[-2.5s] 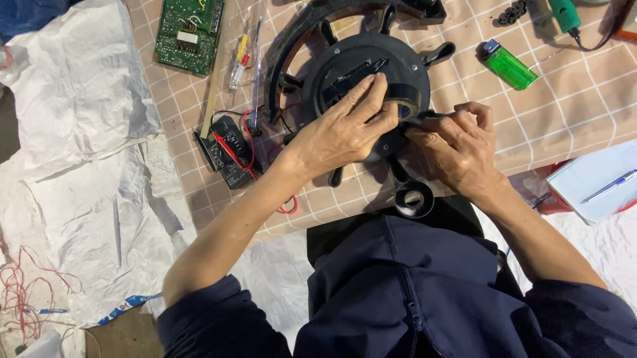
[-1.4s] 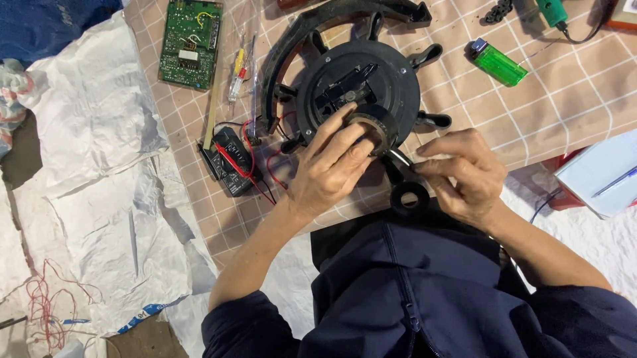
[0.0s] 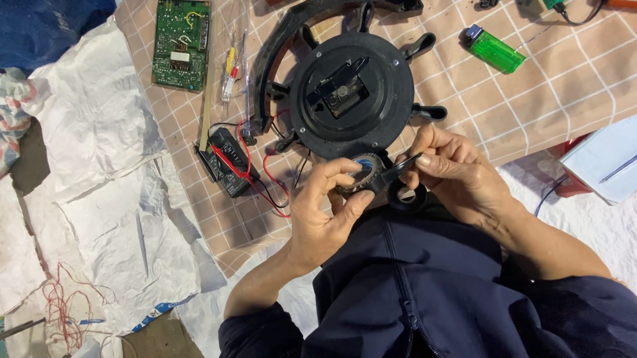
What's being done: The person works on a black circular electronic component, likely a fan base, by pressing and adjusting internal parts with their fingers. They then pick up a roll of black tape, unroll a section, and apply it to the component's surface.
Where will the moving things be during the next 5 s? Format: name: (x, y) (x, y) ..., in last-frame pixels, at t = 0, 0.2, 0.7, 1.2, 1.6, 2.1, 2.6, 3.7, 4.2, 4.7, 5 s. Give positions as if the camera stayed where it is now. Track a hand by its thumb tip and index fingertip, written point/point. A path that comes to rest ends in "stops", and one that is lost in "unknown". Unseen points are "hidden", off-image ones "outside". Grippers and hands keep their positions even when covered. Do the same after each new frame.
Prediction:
roll of black tape: (366, 175) (355, 185) (318, 178) (328, 144) (354, 146) (303, 148) (289, 148) (333, 66) stops
strip of black tape: (402, 165) (433, 143) (441, 135) (406, 162) (394, 177) (416, 111) (378, 114) (385, 126) stops
left hand: (375, 188)/(358, 167) (361, 203)/(351, 183) (310, 198)/(305, 182) (383, 204)/(361, 160) (389, 186)/(379, 180) (339, 168)/(338, 171) (323, 166)/(323, 170) (380, 107)/(363, 84) (374, 103)/(360, 78) stops
right hand: (417, 157)/(413, 156) (432, 139)/(434, 139) (461, 126)/(463, 126) (419, 154)/(418, 154) (410, 166)/(405, 164) (429, 117)/(433, 114) (385, 130)/(380, 133) (396, 166)/(391, 148) (384, 138)/(381, 112) (393, 155)/(384, 126) (392, 144)/(389, 119)

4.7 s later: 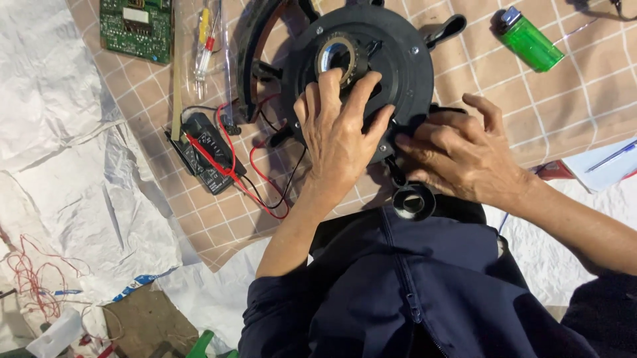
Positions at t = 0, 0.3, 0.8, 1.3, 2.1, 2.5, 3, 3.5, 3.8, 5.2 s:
roll of black tape: (340, 60) (341, 59) (299, 68) (342, 186) (366, 236) (369, 239) (362, 231) (356, 218) (359, 213) (373, 228)
left hand: (387, 106)/(377, 79) (387, 103)/(377, 77) (353, 109)/(343, 86) (318, 206)/(306, 173) (338, 236)/(346, 216) (370, 261)/(355, 252) (357, 247)/(360, 241) (381, 247)/(366, 229) (389, 235)/(371, 219) (362, 226)/(377, 235)
right hand: (407, 173)/(399, 138) (409, 164)/(405, 132) (435, 141)/(436, 129) (436, 164)/(424, 155) (393, 239)/(376, 222) (390, 224)/(369, 212) (390, 207)/(382, 188) (392, 228)/(392, 225) (386, 229)/(395, 215) (468, 127)/(462, 146)

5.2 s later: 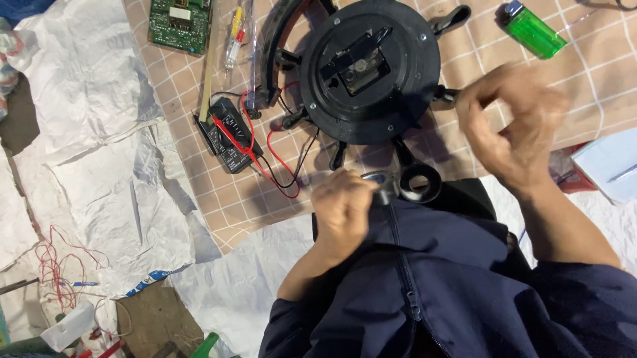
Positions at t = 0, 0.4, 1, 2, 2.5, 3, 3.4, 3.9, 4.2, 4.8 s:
roll of black tape: (376, 188) (383, 198) (385, 203) (381, 179) (359, 116) (339, 83) (367, 89) (362, 84) (359, 90) (354, 92)
left hand: (366, 185)/(380, 197) (362, 182)/(384, 194) (385, 179)/(390, 201) (350, 154)/(373, 174) (321, 149)/(354, 104) (308, 153)/(330, 74) (374, 127)/(371, 82) (357, 111)/(351, 119) (352, 107)/(350, 119) (351, 77)/(342, 116)
right hand: (467, 95)/(462, 114) (402, 208)/(388, 184) (401, 191)/(399, 194) (403, 186)/(383, 154) (381, 107)/(362, 124) (353, 76)/(334, 81) (378, 66)/(349, 69) (372, 88)/(339, 52) (359, 91)/(343, 80) (349, 95)/(341, 80)

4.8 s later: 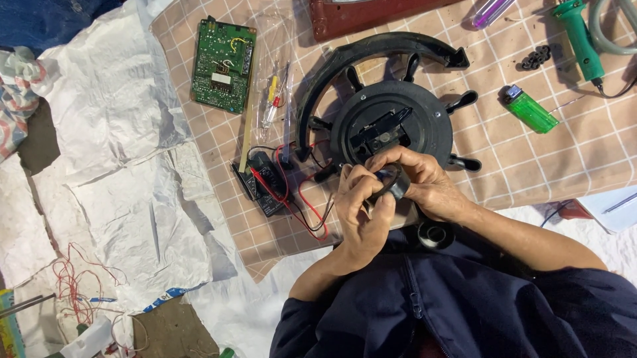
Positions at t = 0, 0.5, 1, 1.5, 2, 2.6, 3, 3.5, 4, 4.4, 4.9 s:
roll of black tape: (388, 185) (400, 174) (407, 180) (408, 190) (406, 195) (403, 202) stops
left hand: (392, 188)/(380, 206) (408, 192)/(402, 188) (416, 196)/(404, 186) (418, 205)/(406, 190) (418, 209)/(403, 193) (419, 209)/(410, 198) (416, 211)/(408, 196) (413, 213)/(407, 196) (404, 210)/(404, 199) (407, 213)/(394, 216) (403, 213)/(386, 217)
right hand: (382, 181)/(374, 165) (389, 178)/(379, 160) (433, 161)/(435, 174) (426, 187)/(411, 172) (424, 191)/(411, 181) (419, 199)/(420, 195) (420, 196)/(420, 196) (422, 199)/(417, 195) (418, 208)/(411, 193) (417, 214)/(411, 199) (416, 214)/(409, 200)

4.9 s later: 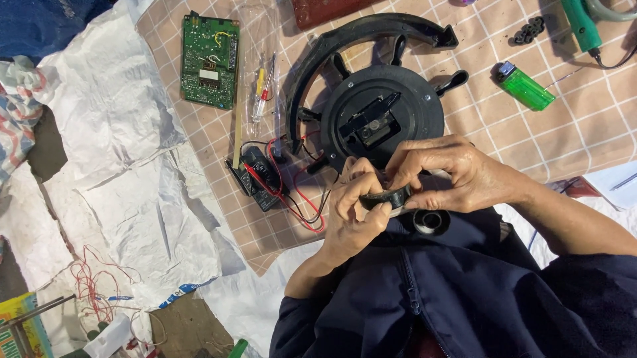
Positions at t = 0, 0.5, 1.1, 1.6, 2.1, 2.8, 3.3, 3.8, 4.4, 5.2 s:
roll of black tape: (384, 196) (384, 197) (391, 191) (385, 196) (373, 185) (369, 182) (369, 183) (365, 177) (368, 177) (362, 175)
left hand: (389, 204)/(371, 209) (390, 201)/(368, 210) (386, 199)/(382, 207) (391, 194)/(379, 209) (377, 199)/(367, 152) (359, 177)/(370, 169) (360, 177)/(371, 171) (343, 168)/(361, 167) (355, 166)/(367, 167) (345, 158)/(359, 162)
right hand: (399, 205)/(392, 191) (398, 204)/(389, 189) (403, 195)/(395, 181) (400, 202)/(393, 188) (392, 201)/(389, 185) (386, 190)/(378, 191) (386, 195)/(379, 194) (383, 194)/(371, 192) (387, 191)/(371, 185) (394, 197)/(366, 186)

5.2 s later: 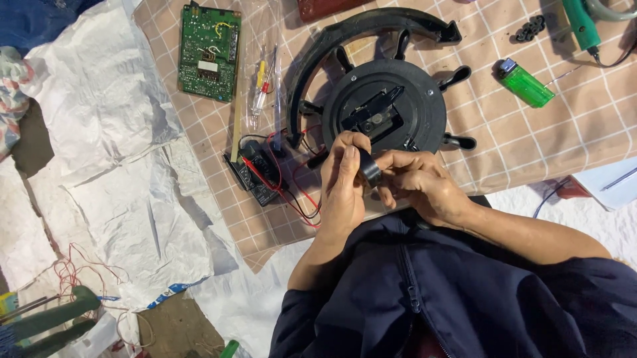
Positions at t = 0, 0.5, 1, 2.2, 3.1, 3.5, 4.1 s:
roll of black tape: (365, 166) (370, 172) (360, 172) (365, 180) (360, 177) (386, 166) (387, 165)
left hand: (349, 148)/(362, 153) (354, 159)/(369, 160) (339, 156)/(354, 158) (354, 179)/(364, 166) (343, 176)/(355, 169) (366, 177)/(375, 163) (396, 190)/(384, 175)
right hand: (398, 188)/(369, 178) (390, 185)/(375, 180) (383, 190)/(362, 175) (384, 170)/(385, 177) (381, 178)/(379, 168) (396, 170)/(392, 147) (411, 165)/(413, 141)

